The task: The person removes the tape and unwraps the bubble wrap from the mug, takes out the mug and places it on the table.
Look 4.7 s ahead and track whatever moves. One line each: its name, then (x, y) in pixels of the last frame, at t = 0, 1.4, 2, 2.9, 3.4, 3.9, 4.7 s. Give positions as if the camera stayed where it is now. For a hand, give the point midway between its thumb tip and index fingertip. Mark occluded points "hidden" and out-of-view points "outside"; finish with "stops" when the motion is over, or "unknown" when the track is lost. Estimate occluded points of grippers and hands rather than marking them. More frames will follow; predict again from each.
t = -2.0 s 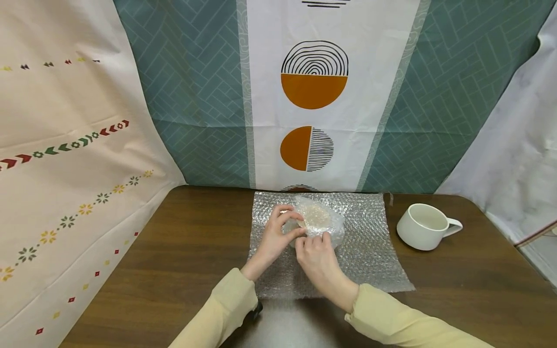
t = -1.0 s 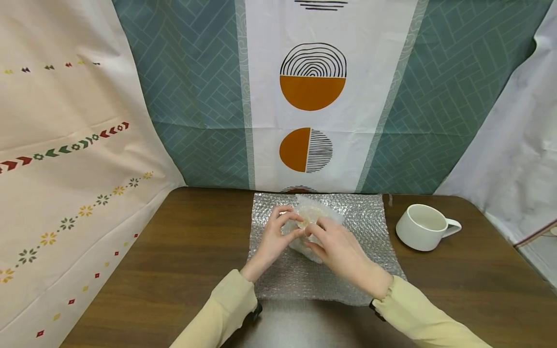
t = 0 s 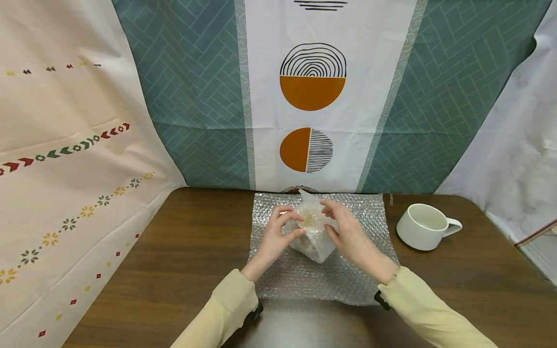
right hand: (321, 215) (350, 191) (362, 194) (368, 195) (356, 199) (339, 217) (334, 228)

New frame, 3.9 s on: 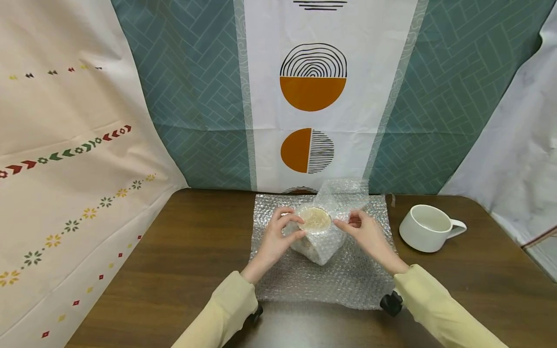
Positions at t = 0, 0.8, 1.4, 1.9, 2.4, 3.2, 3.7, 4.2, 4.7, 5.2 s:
left hand: (301, 229) (301, 226) (283, 204) (263, 203) (258, 210) (260, 218) (250, 203) (268, 200) (292, 208) (303, 213)
right hand: (340, 218) (335, 230) stops

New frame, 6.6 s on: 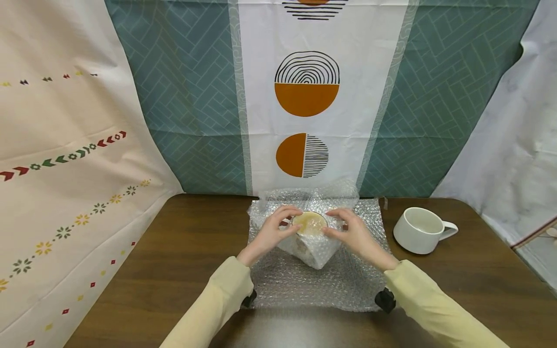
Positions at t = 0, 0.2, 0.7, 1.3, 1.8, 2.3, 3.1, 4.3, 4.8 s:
clear bubble wrap sheet: (309, 228) (310, 228) (313, 230) (318, 233) (319, 235) stops
right hand: (322, 223) (324, 224) (341, 235) (364, 242) (369, 272) (369, 277) (360, 237) (317, 218) (315, 218)

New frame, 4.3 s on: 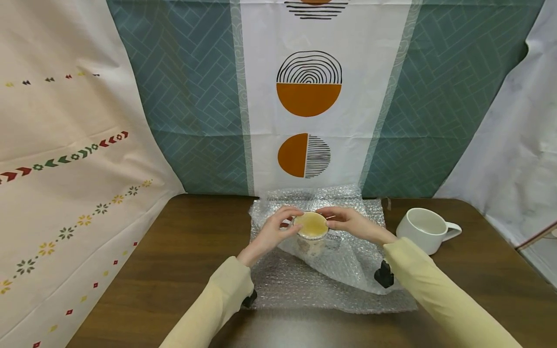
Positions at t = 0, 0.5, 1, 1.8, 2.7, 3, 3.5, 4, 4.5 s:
left hand: (299, 221) (301, 221) (300, 217) (301, 215) (299, 213) (299, 212) (292, 213) (279, 225) (259, 241)

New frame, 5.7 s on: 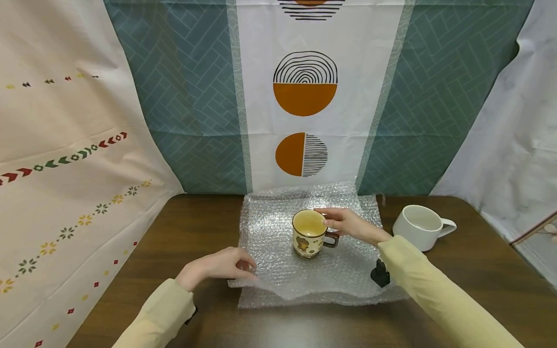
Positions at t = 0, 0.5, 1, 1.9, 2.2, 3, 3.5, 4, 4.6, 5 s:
yellow patterned mug: (309, 234) (309, 234) (309, 234) (309, 233) (309, 233) (311, 232) (319, 231) (345, 224) (383, 229) (407, 236)
left hand: (252, 275) (263, 284) (263, 283) stops
right hand: (316, 217) (317, 217) (318, 217) (327, 237) (326, 239) (331, 230) (340, 227) (365, 221) (405, 227) (433, 236)

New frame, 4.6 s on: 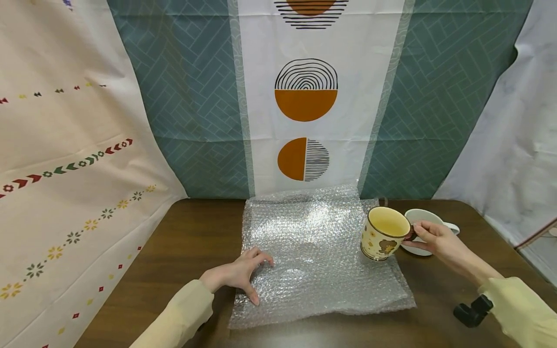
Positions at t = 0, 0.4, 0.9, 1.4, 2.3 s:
yellow patterned mug: (385, 233) (409, 240) (431, 250) (441, 258) (442, 261)
right hand: (407, 231) (435, 240) (459, 249) (469, 256) (469, 260)

